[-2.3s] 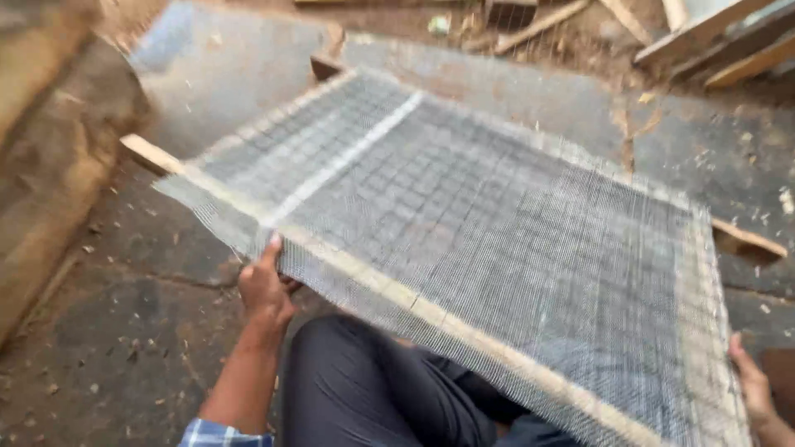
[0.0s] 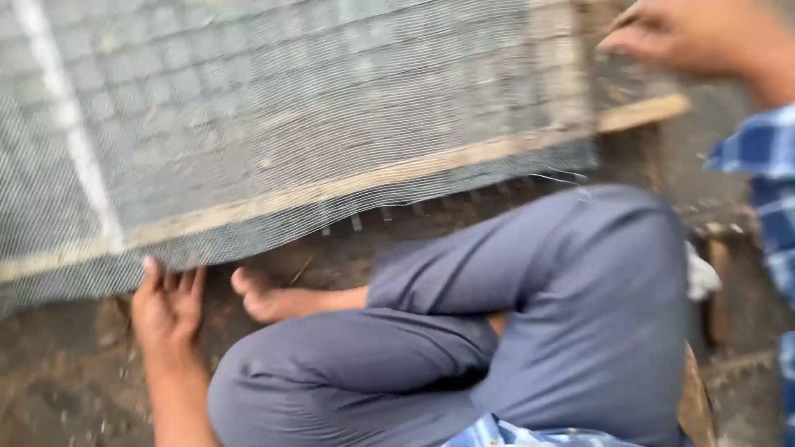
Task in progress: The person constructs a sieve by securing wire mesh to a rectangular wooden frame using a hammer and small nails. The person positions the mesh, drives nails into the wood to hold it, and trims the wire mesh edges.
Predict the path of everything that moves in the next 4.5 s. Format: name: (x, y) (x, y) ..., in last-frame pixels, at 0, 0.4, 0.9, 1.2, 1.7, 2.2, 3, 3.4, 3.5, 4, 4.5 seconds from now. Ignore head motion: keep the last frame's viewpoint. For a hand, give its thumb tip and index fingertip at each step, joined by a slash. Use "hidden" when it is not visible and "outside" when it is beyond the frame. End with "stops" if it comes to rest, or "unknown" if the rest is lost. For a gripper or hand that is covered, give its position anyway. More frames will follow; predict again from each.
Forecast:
wooden sieve frame with wire mesh: (298, 106) (301, 73) stops
left hand: (152, 263)/(170, 252) (171, 272)/(157, 266) (355, 216)/(321, 198) (381, 211)/(348, 188) (382, 212)/(348, 189) (405, 223)/(379, 195) (405, 229)/(379, 200) (404, 227)/(378, 199) (404, 227)/(378, 198) (414, 221)/(395, 196) (520, 211)/(528, 175)
right hand: (618, 72)/(627, 50) (609, 194)/(615, 167) (596, 131)/(593, 122) (595, 140)/(578, 143) (604, 152)/(589, 158) (589, 161)/(565, 164) (557, 163)/(553, 167) (551, 168)/(553, 169) (554, 169)/(555, 166) (555, 164)/(550, 159) (541, 168)/(533, 164)

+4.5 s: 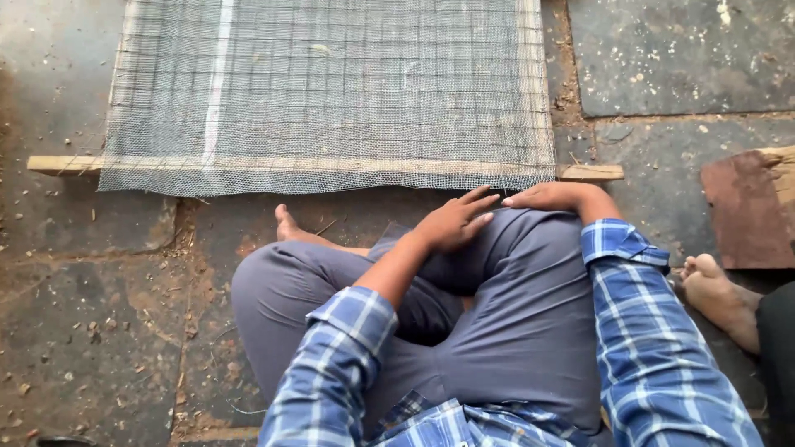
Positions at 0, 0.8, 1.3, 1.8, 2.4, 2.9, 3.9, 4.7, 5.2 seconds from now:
small plastic bag of nails: hidden hidden hidden hidden (671, 286) (652, 304) (681, 318) stops
small metal nail: hidden hidden hidden hidden hidden hidden (678, 290) (572, 217) (504, 170)
left hand: (490, 221)/(499, 197) (497, 219)/(498, 197) (488, 213)/(484, 212) (479, 210)/(454, 231) (465, 200)/(439, 206) (502, 233)/(495, 202) (541, 265)/(554, 239) (543, 259)/(549, 258) (512, 170)/(514, 165)
right hand: (511, 203)/(507, 206) (510, 201)/(503, 202) (521, 188)/(518, 197) (597, 196)/(567, 201) (674, 300)/(664, 296) (634, 306)/(632, 297) (667, 285)/(667, 282) (628, 295)/(679, 273) (635, 330)/(669, 322)

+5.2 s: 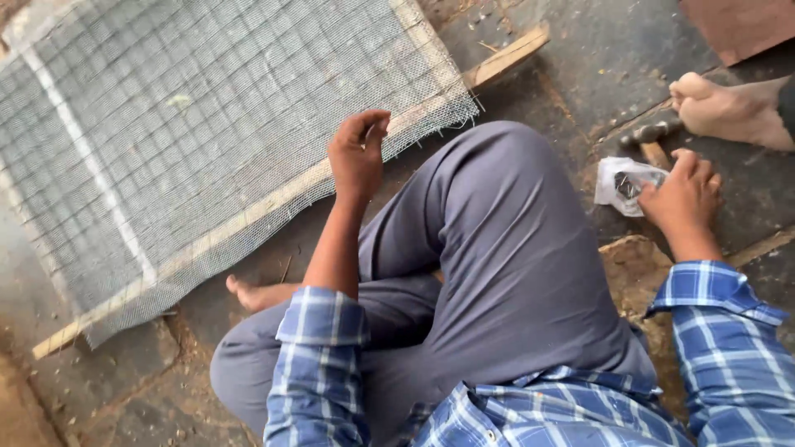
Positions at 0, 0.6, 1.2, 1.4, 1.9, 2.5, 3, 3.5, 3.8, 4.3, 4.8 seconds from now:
wooden-handled hammer: (655, 153) (655, 153) (655, 153) (640, 133) (775, 23) (621, 120) (473, 67) (294, 119) (283, 95) (244, 66) (216, 41)
small plastic bag of nails: (625, 185) (634, 184) (603, 182) stops
small metal nail: (376, 125) (384, 90) (370, 89) (366, 88) (373, 94) stops
left hand: (384, 120)/(383, 114) (394, 85)/(395, 80) (372, 82)/(374, 75) (362, 86)/(363, 81) (371, 95)/(371, 89) (370, 96)/(370, 92) (372, 96)/(372, 93) (373, 99)/(373, 96) (374, 102)/(350, 72) (376, 99)/(323, 61) (378, 101)/(326, 66)
right hand: (640, 187)/(675, 159) (683, 182)/(680, 187) (639, 167)/(652, 156) (636, 157)/(650, 146) (721, 56)/(717, 79) (608, 107)/(624, 99) (587, 85)/(582, 69) (427, 158)/(431, 126) (408, 119)/(411, 88) (368, 79)/(370, 48) (360, 58)/(357, 24)

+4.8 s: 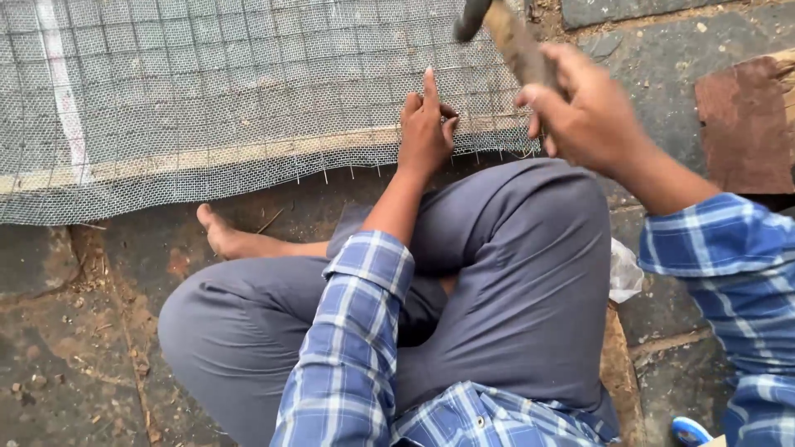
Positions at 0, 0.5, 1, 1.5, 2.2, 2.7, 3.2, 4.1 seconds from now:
wooden-handled hammer: (515, 47) (532, 47) (523, 74) (510, 106) (542, 100) (540, 99) (542, 101) (541, 111)
left hand: (453, 122)/(426, 68) (455, 123)/(431, 70) (457, 121)/(436, 69) (452, 123)/(437, 83) (443, 154)/(430, 114) (432, 136)/(432, 111) (432, 136)/(434, 114) (426, 132)/(416, 107)
right hand: (528, 98)/(526, 61) (543, 95)/(534, 78) (540, 109)/(532, 103) (520, 143)/(516, 131) (540, 142)/(535, 114) (538, 140)/(534, 110) (541, 142)/(535, 114) (537, 155)/(532, 125)

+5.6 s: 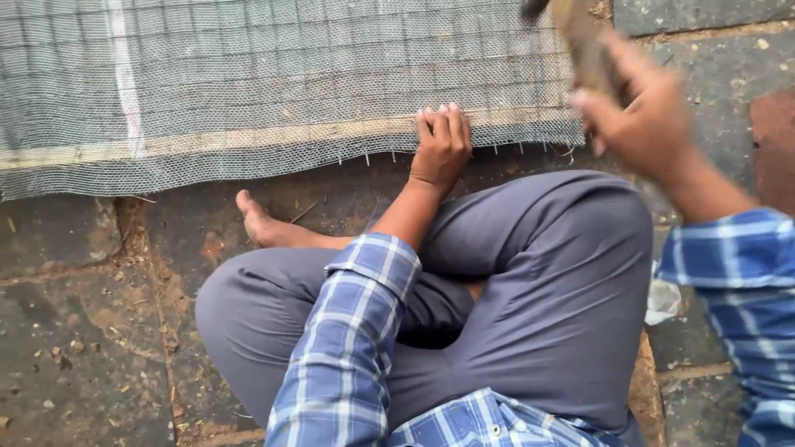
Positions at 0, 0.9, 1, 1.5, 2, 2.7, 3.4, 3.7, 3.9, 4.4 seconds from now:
wooden-handled hammer: (584, 47) (563, 44) (557, 100) (587, 38) (709, 27) (606, 27) (579, 71) (619, 40) (561, 105) (555, 114)
right hand: (582, 98)/(591, 43) (580, 114)/(576, 76) (582, 135)/(578, 92) (605, 107)/(606, 81) (683, 55)/(693, 8) (626, 73)/(619, 82) (623, 103)/(612, 77) (619, 100)/(618, 78) (597, 132)/(602, 98) (589, 135)/(580, 98)

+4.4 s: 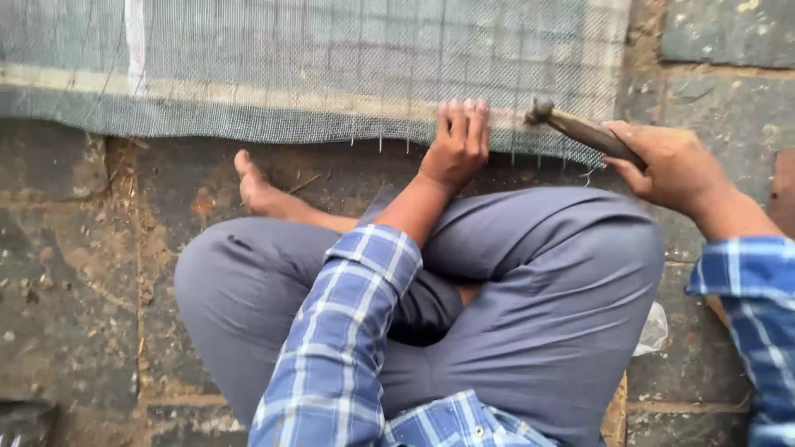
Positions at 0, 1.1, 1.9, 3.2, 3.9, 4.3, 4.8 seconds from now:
wooden-handled hammer: (581, 132) (681, 246) (652, 230) (652, 230) (652, 230) (658, 244) outside
small metal nail: hidden hidden hidden (604, 304) (514, 213) (506, 204) (455, 77)
left hand: (476, 128)/(481, 101) (474, 166)/(489, 111) (477, 196)/(480, 160) (564, 324)/(596, 309) (497, 224)/(515, 212) (492, 210)/(507, 198) (467, 78)/(475, 71)
right hand: (611, 160)/(611, 120) (652, 275)/(685, 261) (603, 305)/(611, 300) (574, 296)/(603, 282) (582, 241)/(591, 238) (622, 253)/(625, 257) (748, 241)/(705, 236)

